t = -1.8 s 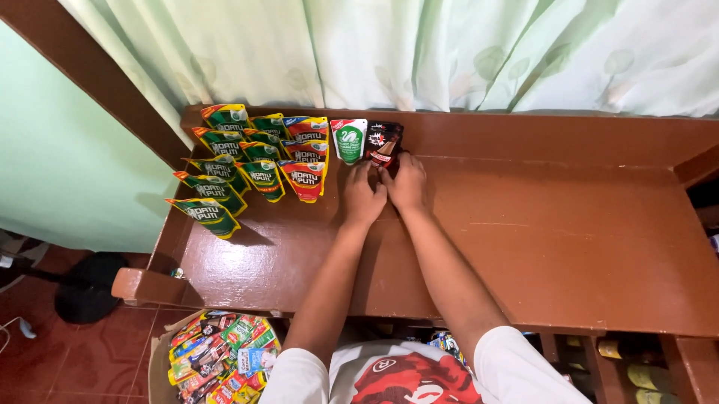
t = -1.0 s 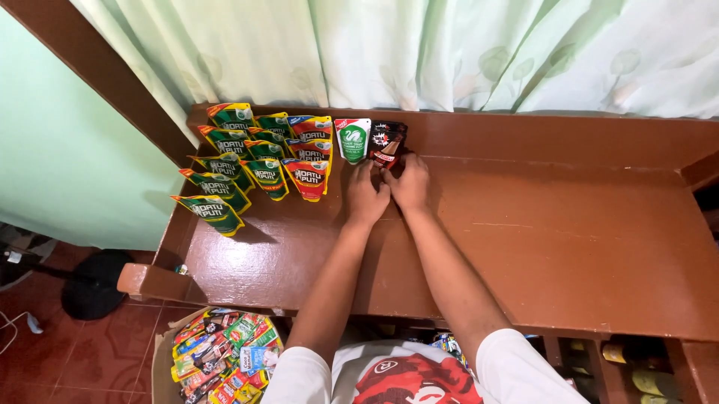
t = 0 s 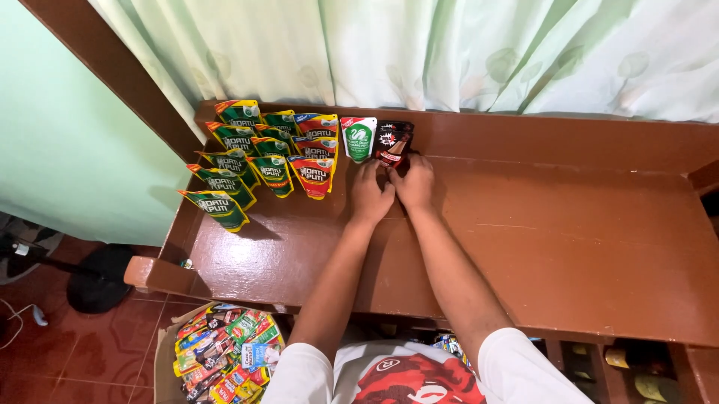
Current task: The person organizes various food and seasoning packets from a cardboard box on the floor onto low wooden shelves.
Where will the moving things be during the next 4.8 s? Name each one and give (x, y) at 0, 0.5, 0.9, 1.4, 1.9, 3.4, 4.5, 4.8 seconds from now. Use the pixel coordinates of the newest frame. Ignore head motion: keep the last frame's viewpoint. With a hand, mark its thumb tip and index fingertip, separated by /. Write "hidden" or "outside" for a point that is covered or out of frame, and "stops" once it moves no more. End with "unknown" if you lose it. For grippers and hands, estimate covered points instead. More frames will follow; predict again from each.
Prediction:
dark brown sauce pouch: (392, 146) (391, 148) (385, 160) stops
dark brown sauce pouch: hidden hidden hidden hidden hidden outside (151, 346) (125, 369)
left hand: (387, 181)/(377, 159) (384, 179)/(374, 161) (385, 196)/(372, 174) (391, 231)/(382, 202) (367, 336)/(365, 294) outside (200, 352)/(204, 353) (154, 372)/(161, 370)
right hand: (390, 168)/(406, 154) (391, 173)/(406, 158) (391, 186)/(408, 172) (385, 230)/(396, 207) (343, 323)/(360, 290) outside (190, 344)/(188, 323) (192, 366)/(200, 350)

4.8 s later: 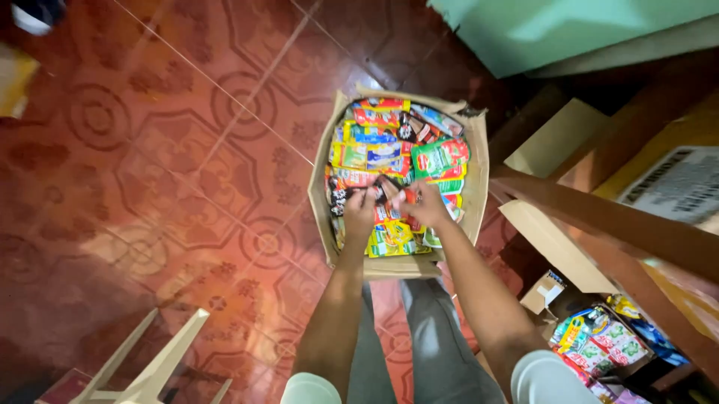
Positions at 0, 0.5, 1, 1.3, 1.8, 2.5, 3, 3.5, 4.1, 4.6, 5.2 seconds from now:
dark brown sauce pouch: (388, 192) (404, 356) outside outside outside outside outside outside outside outside outside
left hand: (370, 190)/(372, 189) (382, 273)/(387, 259) outside/(434, 401) outside outside outside outside outside outside outside outside
right hand: (396, 207)/(410, 191) (376, 339)/(372, 304) outside outside outside outside outside outside outside outside outside

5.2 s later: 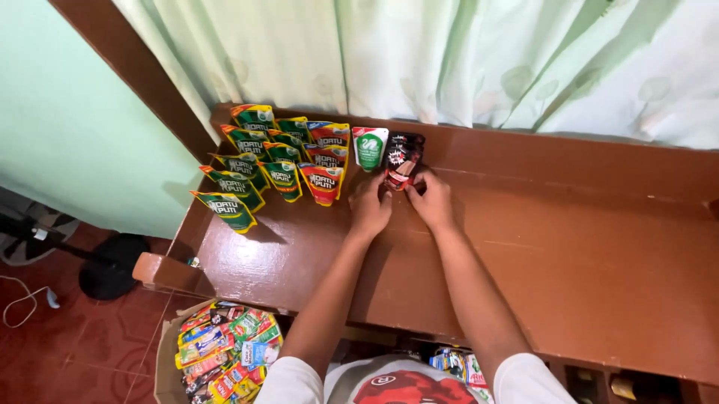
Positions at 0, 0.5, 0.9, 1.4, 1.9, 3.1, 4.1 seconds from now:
left hand: (387, 192)/(382, 171) (389, 197)/(377, 168) (392, 195)/(377, 167) (391, 190)/(377, 162) (383, 181)/(365, 161) outside outside
right hand: (406, 184)/(415, 179) (405, 184)/(414, 181) (406, 182)/(415, 175) (407, 177)/(414, 171) (401, 203)/(424, 181) (256, 403)/(260, 370) outside

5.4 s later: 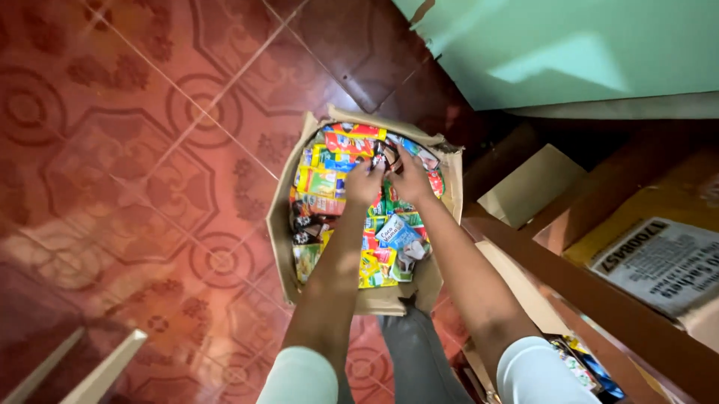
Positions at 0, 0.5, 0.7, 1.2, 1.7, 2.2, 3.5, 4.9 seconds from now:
dark brown sauce pouch: (386, 157) (394, 199) (425, 244) outside outside outside outside outside
left hand: (379, 164)/(373, 161) (388, 211)/(388, 215) (431, 294)/(429, 287) outside outside outside outside outside
right hand: (389, 173)/(396, 144) (402, 225)/(424, 164) (429, 275)/(424, 243) outside outside outside outside outside

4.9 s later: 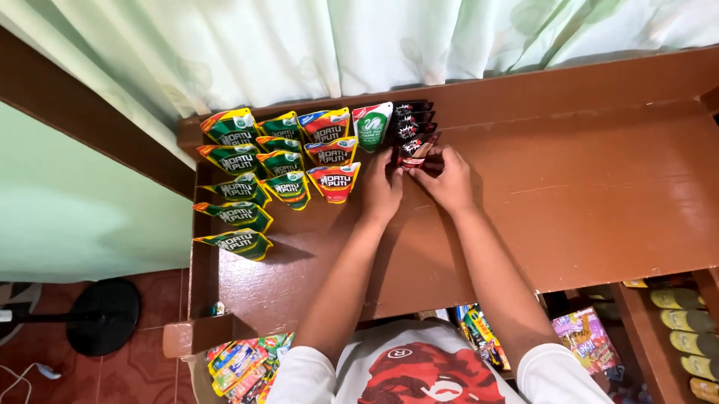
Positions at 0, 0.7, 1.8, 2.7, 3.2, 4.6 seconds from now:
dark brown sauce pouch: (416, 151) (417, 154) (417, 150) (424, 167) (424, 167) hidden
left hand: (399, 170)/(392, 148) (401, 167)/(392, 153) (397, 166)/(392, 150) (463, 252)/(456, 221) (486, 389)/(499, 344) outside
right hand: (413, 168)/(431, 153) (414, 171)/(433, 158) (423, 165)/(438, 145) (485, 287)/(461, 246) (530, 347)/(502, 294) outside

